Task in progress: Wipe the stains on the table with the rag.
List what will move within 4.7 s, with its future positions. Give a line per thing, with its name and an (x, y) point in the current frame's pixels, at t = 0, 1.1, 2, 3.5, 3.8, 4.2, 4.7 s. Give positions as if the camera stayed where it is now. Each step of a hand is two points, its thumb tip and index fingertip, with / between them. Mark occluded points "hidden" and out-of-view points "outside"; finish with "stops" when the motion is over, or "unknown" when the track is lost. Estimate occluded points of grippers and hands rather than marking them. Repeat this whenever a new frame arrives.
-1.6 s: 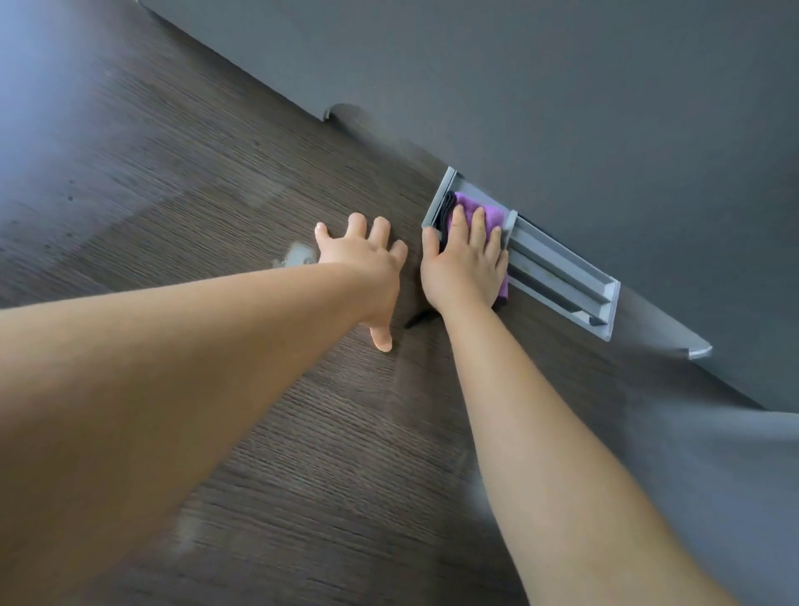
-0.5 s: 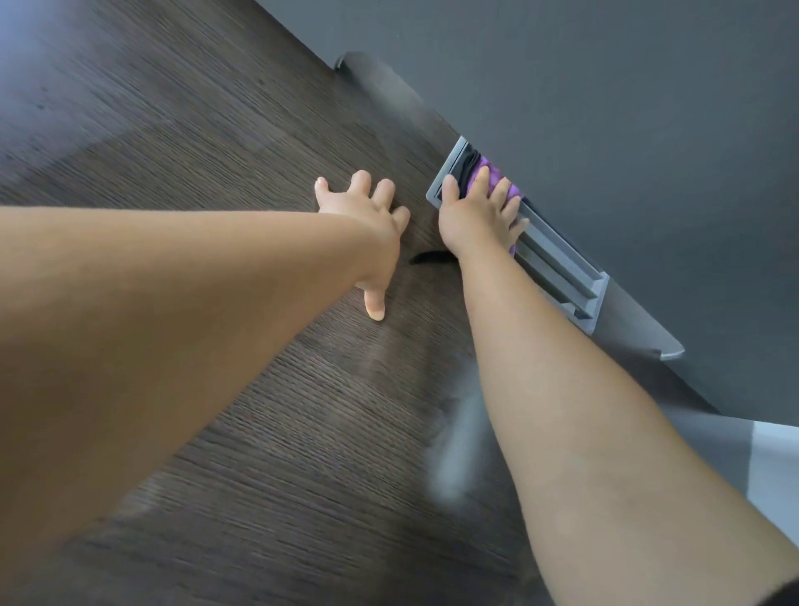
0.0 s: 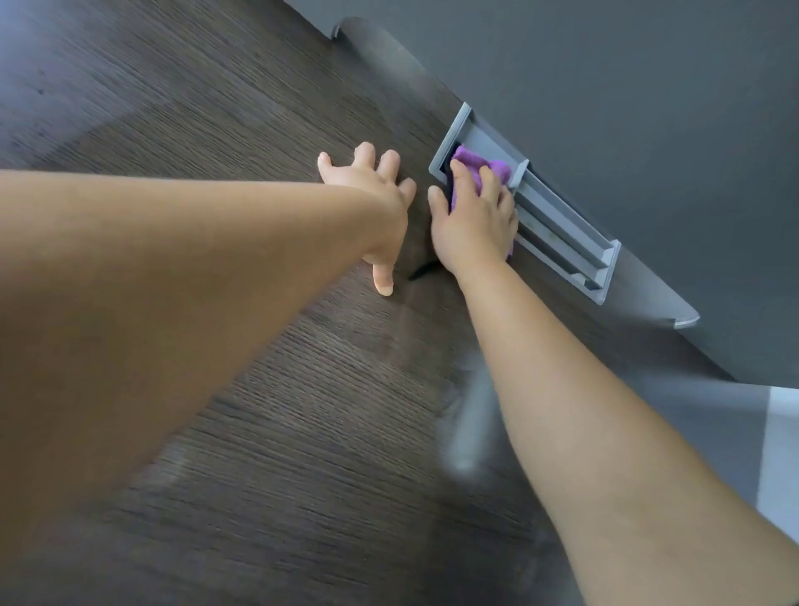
purple rag with black trim: (479, 194) (496, 190) (551, 287) (585, 284) (535, 241) (570, 269) (595, 265)
left hand: (388, 295)/(395, 190) (388, 299)/(396, 190) (462, 310)/(479, 189) stops
right hand: (435, 184)/(457, 157) (468, 178)/(492, 155) (513, 288)/(546, 260) (557, 261)/(585, 246) (494, 227)/(527, 196) (538, 245)/(576, 227) (571, 244)/(605, 234)

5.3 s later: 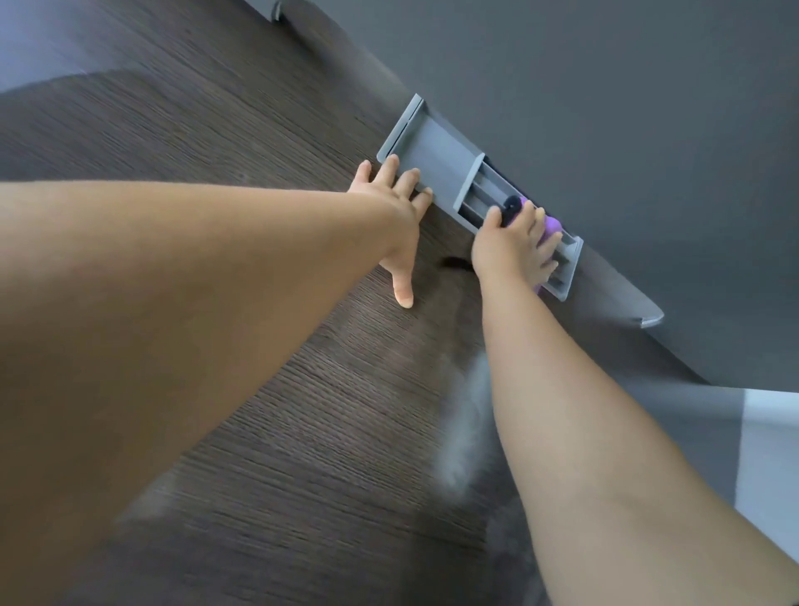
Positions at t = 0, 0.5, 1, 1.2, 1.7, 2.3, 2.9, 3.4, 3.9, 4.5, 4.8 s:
purple rag with black trim: (529, 237) (559, 256) (561, 271) (506, 252) (427, 232) (414, 163) (435, 195) (442, 214) (429, 252) (362, 307) (223, 234)
left hand: (411, 305)/(428, 181) (410, 303)/(428, 180) (412, 304)/(427, 181) (411, 304)/(427, 179) (379, 303)/(366, 182) (290, 321)/(273, 183) (290, 321)/(272, 184) (292, 318)/(270, 182) (292, 317)/(272, 180) (174, 255)/(211, 221) (89, 277)/(97, 213)
right hand: (499, 209)/(531, 198) (535, 239)/(562, 226) (532, 257)/(570, 245) (472, 238)/(511, 214) (381, 233)/(415, 188) (371, 147)/(411, 118) (396, 180)/(437, 155) (401, 201)/(449, 177) (381, 244)/(435, 214) (320, 330)/(347, 277) (152, 250)/(194, 189)

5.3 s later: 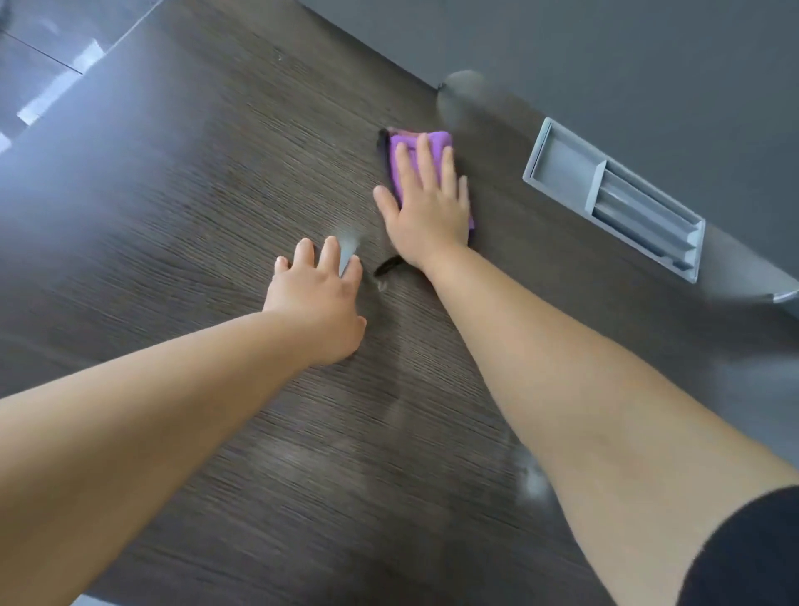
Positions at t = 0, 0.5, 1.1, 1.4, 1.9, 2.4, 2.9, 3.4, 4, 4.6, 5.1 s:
purple rag with black trim: (423, 179) (385, 244) (470, 403) (582, 352) (562, 332) (477, 391) (381, 389) (425, 495) (351, 593) (324, 366) (329, 440)
left hand: (369, 307)/(355, 243) (323, 266)/(323, 242) (423, 348)/(424, 312) (506, 409)/(504, 366) (461, 428)/(453, 385) (324, 471)/(313, 422) (249, 533)/(244, 476) (302, 578)/(305, 524) outside/(228, 531) (130, 577)/(131, 507) (123, 552)/(125, 511)
right hand: (382, 188)/(404, 143) (347, 267)/(360, 218) (451, 436)/(441, 388) (537, 344)/(571, 313) (519, 337)/(545, 295) (432, 417)/(451, 361) (326, 406)/(352, 345) (368, 510)/(399, 446) outside/(308, 587) (294, 399)/(297, 337) (315, 492)/(302, 425)

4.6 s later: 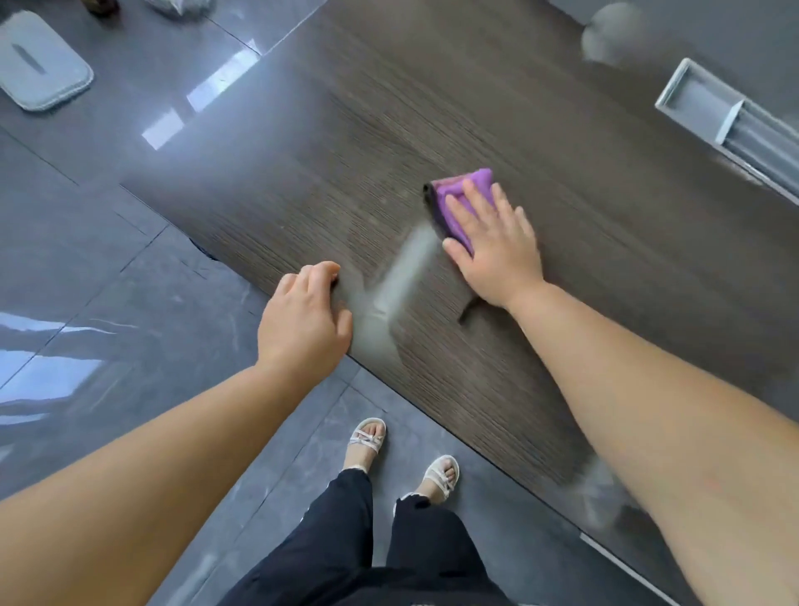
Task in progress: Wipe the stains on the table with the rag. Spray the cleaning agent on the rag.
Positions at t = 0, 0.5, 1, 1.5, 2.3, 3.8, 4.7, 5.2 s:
purple rag with black trim: (469, 216) (467, 269) (619, 387) (780, 512) (764, 537) outside outside outside
left hand: (338, 304)/(333, 274) (336, 286)/(335, 268) (457, 348)/(458, 325) (617, 438)/(619, 410) (743, 469)/(734, 432) (790, 531)/(788, 489) (759, 578)/(790, 554) outside
right hand: (444, 236)/(451, 193) (451, 306)/(446, 258) (577, 394)/(600, 356) (736, 494)/(764, 468) (721, 552)/(730, 506) outside outside outside

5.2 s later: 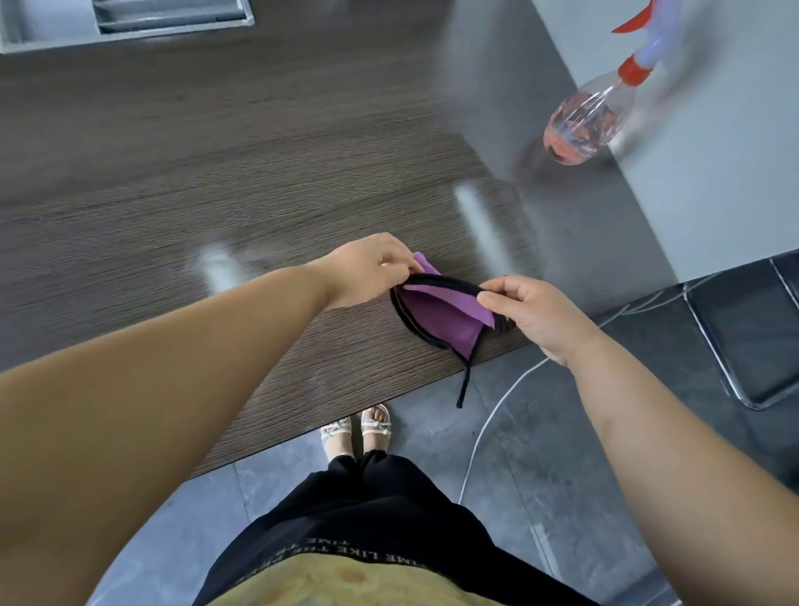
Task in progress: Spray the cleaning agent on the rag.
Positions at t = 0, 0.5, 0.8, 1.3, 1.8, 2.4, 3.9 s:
purple rag with black trim: (443, 306) (437, 305) (435, 284) (462, 75) (418, 228) (416, 189) (433, 165)
clear spray bottle with red trigger: (602, 105) (602, 105) (602, 105) (602, 105) (602, 105) (602, 105) (542, 132)
left hand: (403, 270)/(425, 272) (422, 265)/(422, 266) (447, 205)/(444, 210) (399, 53)/(389, 48) (393, 293)/(390, 265) (392, 196)/(370, 176) (445, 194)/(418, 157)
right hand: (477, 299)/(472, 292) (473, 292)/(467, 295) (457, 279)/(477, 269) (486, 124)/(497, 105) (459, 276)/(451, 268) (443, 212)/(431, 206) (553, 73)/(593, 25)

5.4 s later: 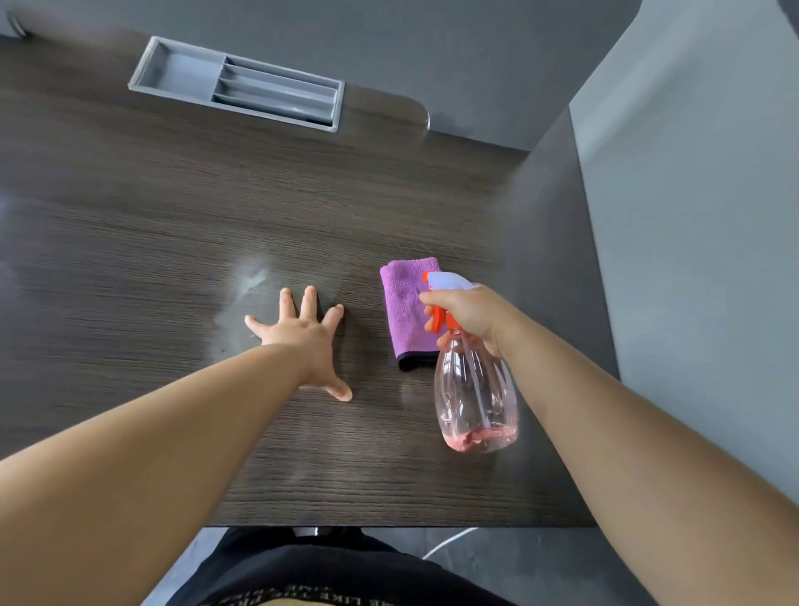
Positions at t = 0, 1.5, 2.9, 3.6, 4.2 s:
clear spray bottle with red trigger: (469, 369) (486, 387) (514, 422) (483, 389) (506, 421)
left hand: (353, 400)/(339, 302) (353, 400)/(337, 303) (353, 399)/(337, 302) (352, 399)/(337, 302) (366, 376)/(341, 306)
right hand: (420, 298)/(424, 311) (418, 317)/(424, 312) (444, 348)/(440, 330) (414, 325)/(418, 322) (457, 340)/(454, 314)

